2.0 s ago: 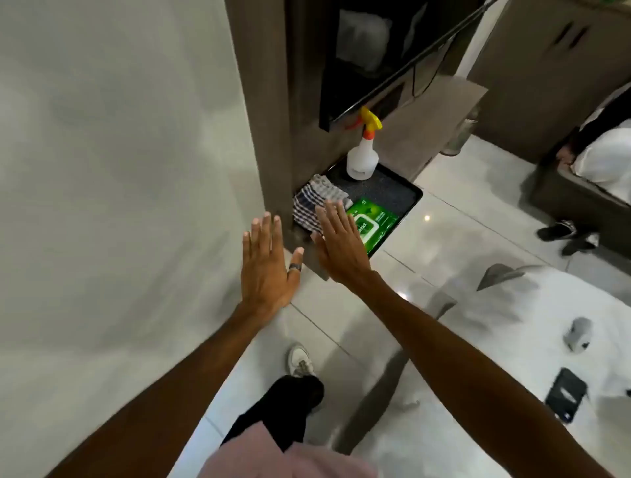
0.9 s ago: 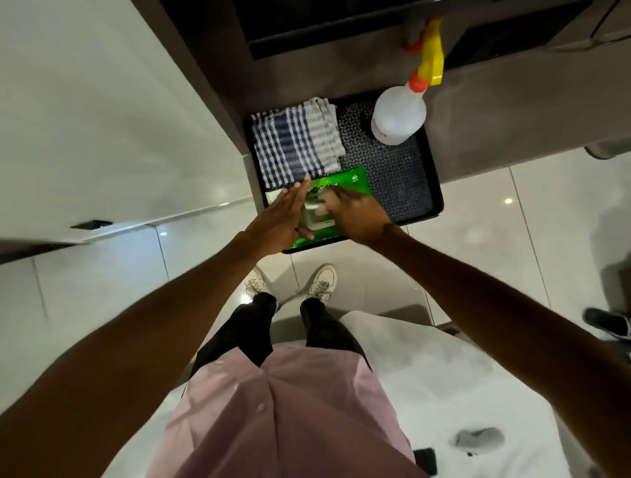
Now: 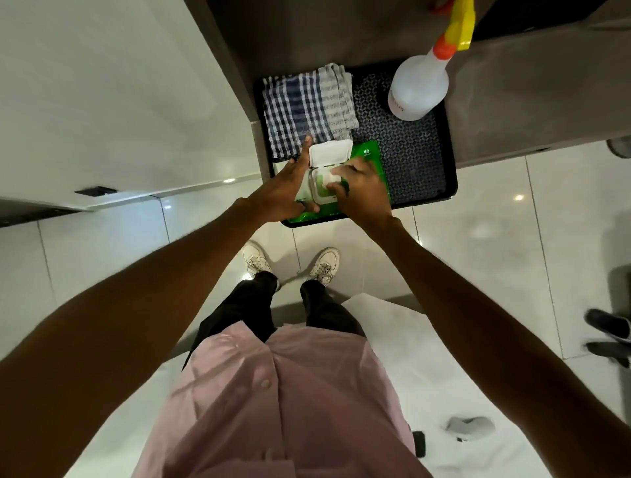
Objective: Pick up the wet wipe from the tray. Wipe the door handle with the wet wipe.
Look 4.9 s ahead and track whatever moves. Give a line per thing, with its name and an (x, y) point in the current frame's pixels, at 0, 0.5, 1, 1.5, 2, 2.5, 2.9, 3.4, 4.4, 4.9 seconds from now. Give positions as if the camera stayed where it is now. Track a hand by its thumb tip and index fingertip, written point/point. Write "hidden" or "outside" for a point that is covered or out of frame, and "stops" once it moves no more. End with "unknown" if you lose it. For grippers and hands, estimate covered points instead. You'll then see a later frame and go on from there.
white wet wipe: hidden (333, 185) (374, 166) (336, 168) outside outside outside outside outside outside
green wet wipe pack with flip lid: (329, 183) (328, 185) (331, 181) (341, 211) (341, 211) hidden hidden hidden hidden hidden
left hand: (318, 211)/(308, 137) (317, 212)/(313, 142) (324, 213)/(333, 184) (302, 201)/(300, 156) outside outside unknown
right hand: (333, 185)/(340, 174) (332, 188)/(337, 186) (381, 162)/(381, 159) (343, 165)/(346, 161) outside outside outside outside outside outside

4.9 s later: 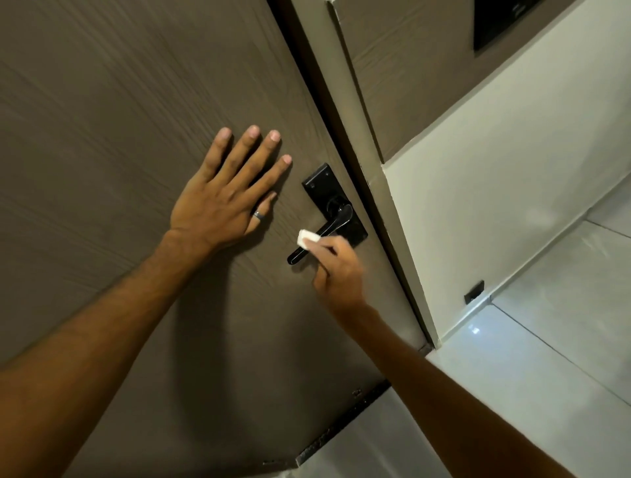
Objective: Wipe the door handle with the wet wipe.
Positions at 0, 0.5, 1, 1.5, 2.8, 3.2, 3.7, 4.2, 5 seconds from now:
white wet wipe: (308, 239) (285, 270) (321, 232) (336, 214) (343, 200) (334, 204) (291, 248) (299, 238) (295, 243)
left hand: (273, 193)/(285, 146) (267, 184)/(277, 136) (269, 187)/(279, 142) (268, 189)/(278, 142) (270, 184)/(279, 138) (268, 184)/(277, 138) (268, 190)/(278, 141) (266, 190)/(276, 140) (263, 193)/(272, 143)
right hand: (313, 254)/(309, 241) (298, 264)/(289, 261) (327, 237)/(335, 239) (345, 218)/(351, 211) (351, 207)/(352, 191) (344, 218)/(340, 205) (298, 266)/(290, 255) (309, 254)/(299, 241) (303, 255)/(303, 241)

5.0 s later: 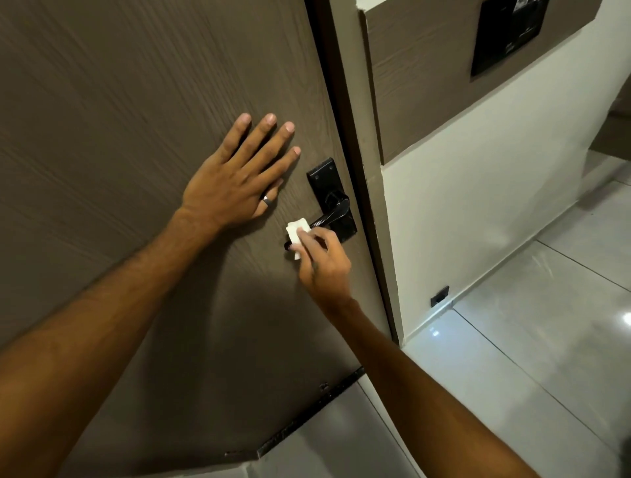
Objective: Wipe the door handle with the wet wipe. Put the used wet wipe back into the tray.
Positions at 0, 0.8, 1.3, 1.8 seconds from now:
white wet wipe: (298, 235) (338, 223) (485, 189) outside
left hand: (277, 183)/(296, 137) (275, 183)/(290, 143) (487, 172)/(483, 173) outside
right hand: (303, 247)/(306, 234) (340, 223)/(343, 215) (493, 185)/(476, 185) outside

